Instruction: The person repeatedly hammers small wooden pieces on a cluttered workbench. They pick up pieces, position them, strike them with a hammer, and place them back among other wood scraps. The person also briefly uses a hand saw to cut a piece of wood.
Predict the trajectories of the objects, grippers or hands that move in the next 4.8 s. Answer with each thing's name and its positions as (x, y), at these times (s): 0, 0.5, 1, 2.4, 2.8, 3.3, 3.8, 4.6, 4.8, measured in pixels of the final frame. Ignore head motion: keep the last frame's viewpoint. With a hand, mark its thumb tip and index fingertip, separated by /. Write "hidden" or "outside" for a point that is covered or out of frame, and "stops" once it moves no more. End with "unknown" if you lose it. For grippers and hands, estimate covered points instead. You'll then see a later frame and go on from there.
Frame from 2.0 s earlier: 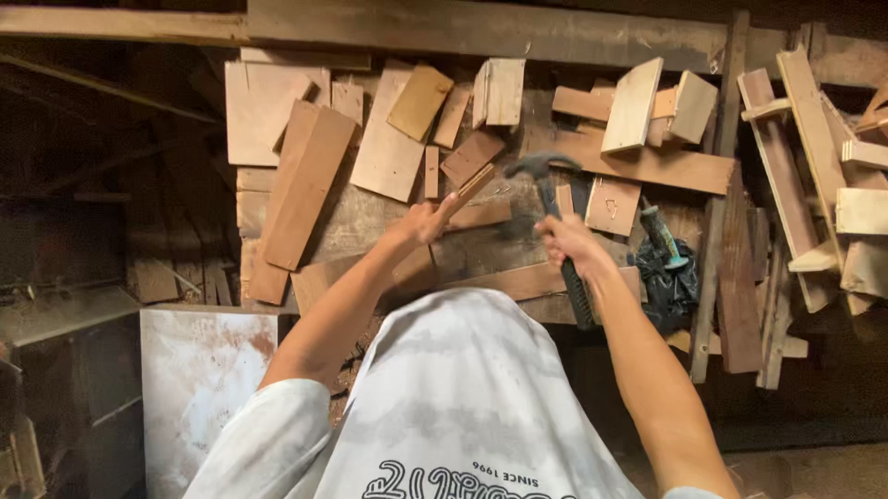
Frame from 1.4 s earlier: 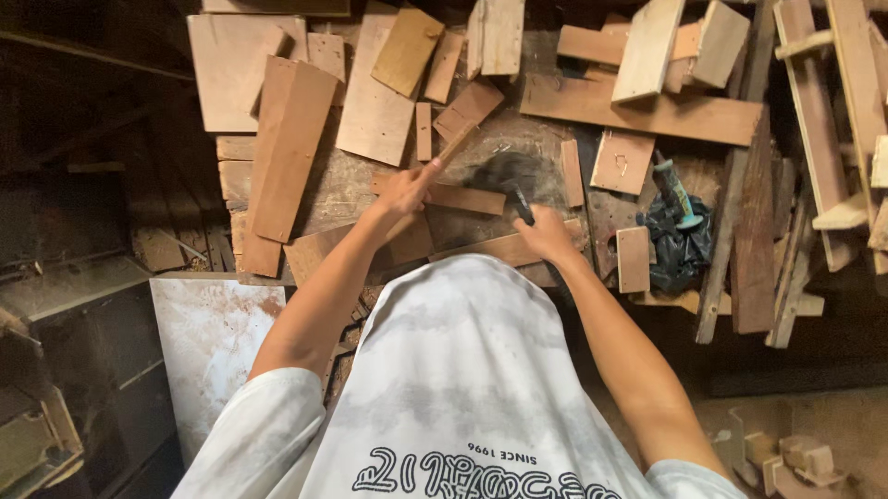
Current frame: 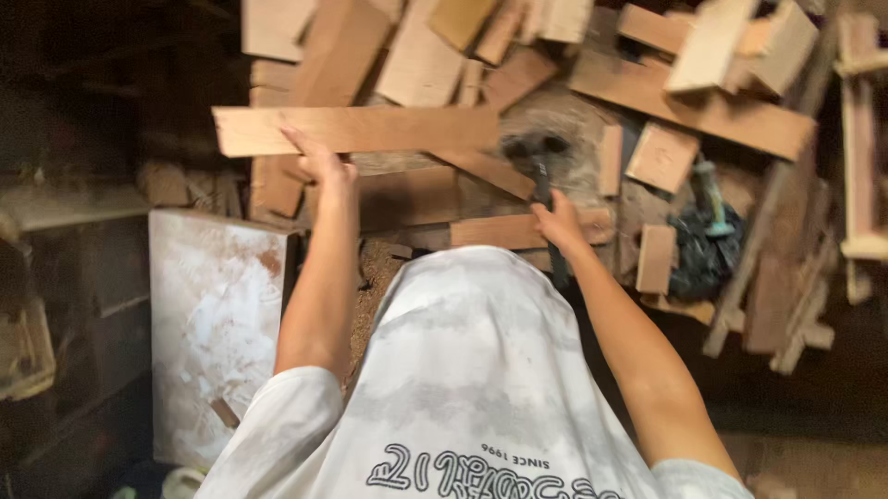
black claw hammer: (544, 191) (551, 190) (552, 191) (548, 183) (549, 189) (578, 156) (533, 164) (541, 185) (539, 191)
long light wooden plank: (355, 130) (355, 98) (342, 89) (327, 90) stops
short reddish wooden slat: (518, 79) (518, 79) (518, 79) (518, 79) (518, 79) (508, 122) (480, 169) (471, 174) (472, 172)
left hand: (281, 125)/(301, 125) (381, 133)/(380, 141) (354, 124)/(314, 89) (459, 143)/(454, 120) (482, 119)/(465, 76) (472, 150)/(475, 110) (446, 166)/(444, 116) (468, 184)/(469, 141) (472, 181)/(458, 130)
right hand: (533, 204)/(537, 195) (542, 204)/(544, 202) (542, 205)/(543, 204) (539, 191)/(541, 196) (540, 199)/(540, 209) (544, 168)/(563, 174) (502, 186)/(522, 176) (528, 191)/(540, 190) (526, 197)/(537, 196)

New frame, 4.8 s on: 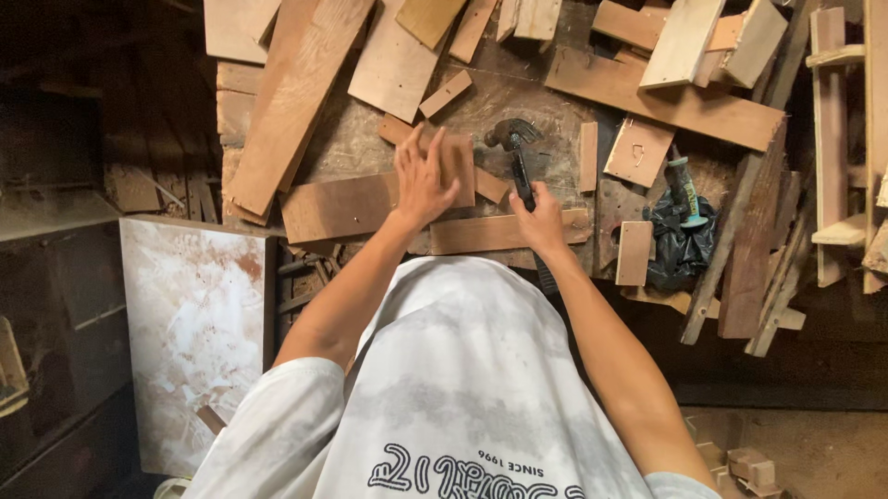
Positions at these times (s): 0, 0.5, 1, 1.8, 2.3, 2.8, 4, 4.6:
black claw hammer: (524, 187) (517, 170) (542, 176) (523, 166) (522, 163) (529, 157) (535, 175) (526, 180)
short reddish wooden slat: (455, 171) (460, 148) (463, 134) (457, 134) (463, 141) (456, 129) (461, 127) (464, 137)
narrow wooden strip: (444, 159) (446, 151) (453, 146) (453, 139) (453, 139) (453, 139) (457, 147) (458, 152)
left hand: (456, 179)/(439, 128) (469, 196)/(454, 136) (460, 185)/(467, 129) (465, 178)/(473, 128) (477, 179)/(472, 126) (457, 180)/(467, 133) (469, 163)/(438, 113) (482, 152)/(472, 104)
right hand: (512, 194)/(523, 192) (493, 190)/(521, 171) (529, 179)/(538, 181) (515, 171)/(522, 175) (514, 166)/(521, 171) (502, 176)/(528, 178) (522, 178)/(530, 184) (516, 186)/(519, 198)

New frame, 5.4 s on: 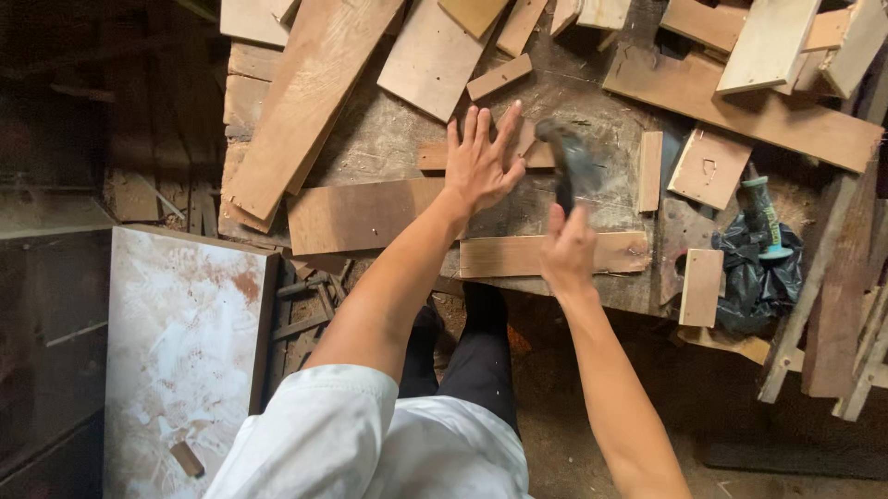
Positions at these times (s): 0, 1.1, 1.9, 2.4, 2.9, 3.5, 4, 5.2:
black claw hammer: (565, 191) (553, 188) (578, 182) (596, 191) (578, 192) (571, 179) (574, 181) (575, 169)
left hand: (520, 160)/(514, 103) (520, 159)/(512, 102) (520, 156)/(513, 100) (525, 169)/(515, 101) (533, 170)/(519, 105) (531, 173)/(517, 104) (525, 170)/(510, 99) (526, 167)/(496, 112)
right hand: (555, 201)/(557, 214) (544, 196)/(553, 206) (564, 198)/(569, 212) (575, 213)/(577, 210) (563, 204)/(577, 199) (561, 184)/(569, 201) (565, 197)/(563, 211) (564, 190)/(564, 203)

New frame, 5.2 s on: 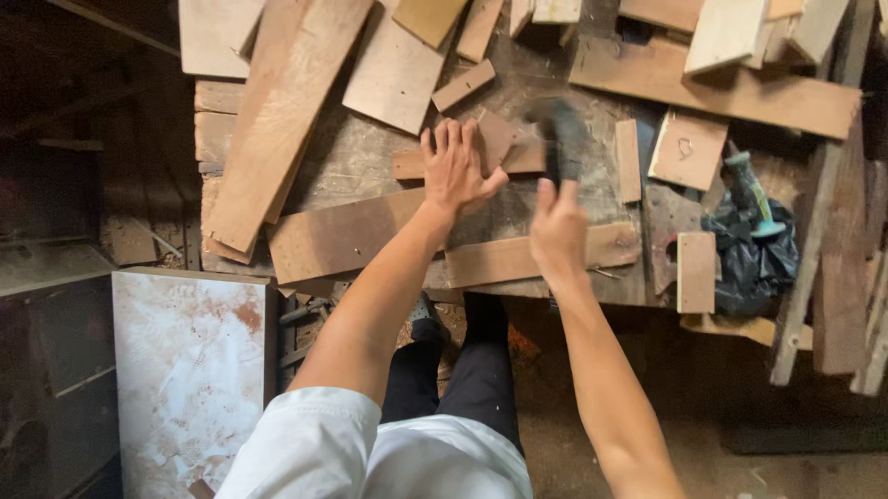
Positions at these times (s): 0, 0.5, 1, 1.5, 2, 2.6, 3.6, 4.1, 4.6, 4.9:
black claw hammer: (554, 169) (571, 183) (578, 213) (577, 207) (553, 195) (534, 187) (531, 186) (601, 165) (614, 190) (578, 186)
short reddish wooden slat: (483, 147) (482, 142) (483, 135) (505, 138) (510, 141) (476, 136) (442, 116) (462, 122) (459, 147) (464, 140)
left hand: (506, 171)/(470, 121) (505, 172)/(471, 122) (499, 156)/(464, 119) (507, 150)/(501, 126) (506, 171)/(512, 131) (477, 151)/(480, 134) (490, 154)/(495, 159) (484, 127)/(471, 134) (477, 151)/(474, 153) (487, 140)/(482, 146)
right hand: (544, 191)/(547, 202) (559, 200)/(560, 207) (567, 216)/(568, 227) (577, 223)/(585, 222) (557, 217)/(580, 225) (546, 208)/(564, 218) (518, 211)/(520, 220) (585, 164)/(598, 181) (597, 183)/(606, 196) (560, 196)/(571, 208)

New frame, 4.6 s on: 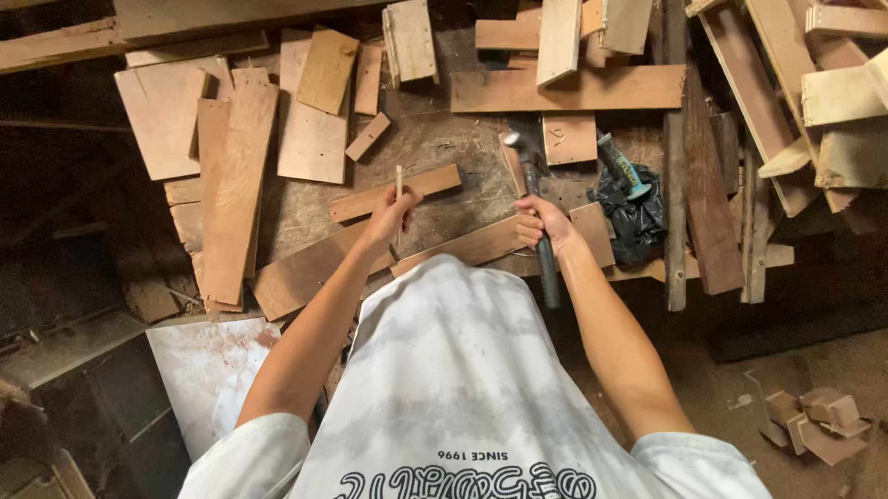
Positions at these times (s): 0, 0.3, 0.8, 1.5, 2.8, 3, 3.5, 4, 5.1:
black claw hammer: (536, 204) (506, 205) (482, 200) (507, 214) (464, 172) (463, 180) (479, 201) (461, 219) (459, 211)
short reddish wooden slat: (400, 197) (402, 192) (411, 175) (397, 190) (401, 195) (396, 195) (396, 201) (411, 195) (418, 196)
left hand: (415, 197)/(414, 197) (420, 189)/(418, 192) (419, 201)/(418, 171) (403, 215)/(382, 174) (418, 192)/(366, 177) (412, 191)/(362, 174) (406, 209)/(386, 169) (423, 196)/(401, 163) (424, 199)/(402, 164)
right hand: (522, 199)/(530, 210) (494, 216)/(504, 225) (482, 220)/(502, 222) (492, 253)/(510, 227) (455, 186)/(457, 160) (457, 189)/(459, 164) (470, 216)/(481, 217) (452, 228)/(466, 230) (446, 223)/(457, 221)

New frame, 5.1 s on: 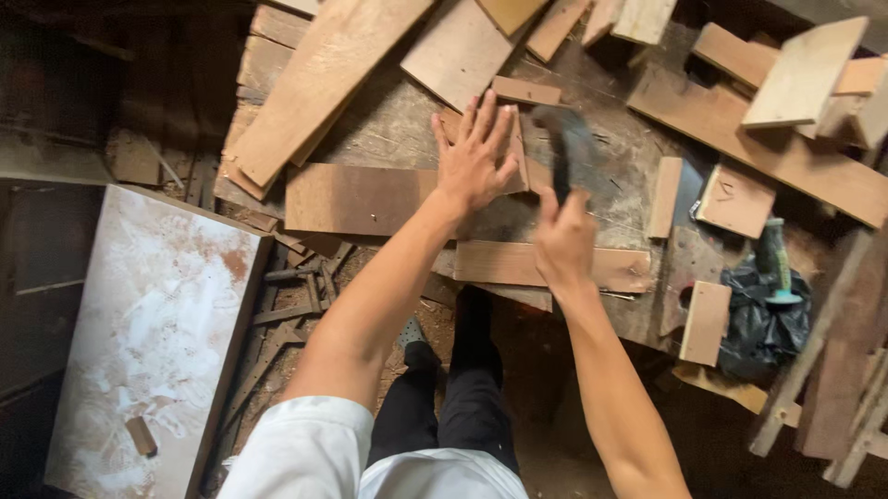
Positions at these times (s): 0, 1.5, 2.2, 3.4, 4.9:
black claw hammer: (562, 180) (542, 168) (553, 160) (591, 195) (530, 196)
short reddish wooden slat: (506, 150) (500, 138) (500, 134) (446, 94) (513, 119)
left hand: (512, 155)/(508, 103) (511, 153)/(490, 89) (505, 148)/(488, 85) (450, 108)/(457, 116) (488, 154)/(521, 141)
right hand: (542, 186)/(547, 195) (537, 184)/(553, 192) (546, 176)/(561, 190) (590, 213)/(603, 220) (525, 225)/(545, 238)

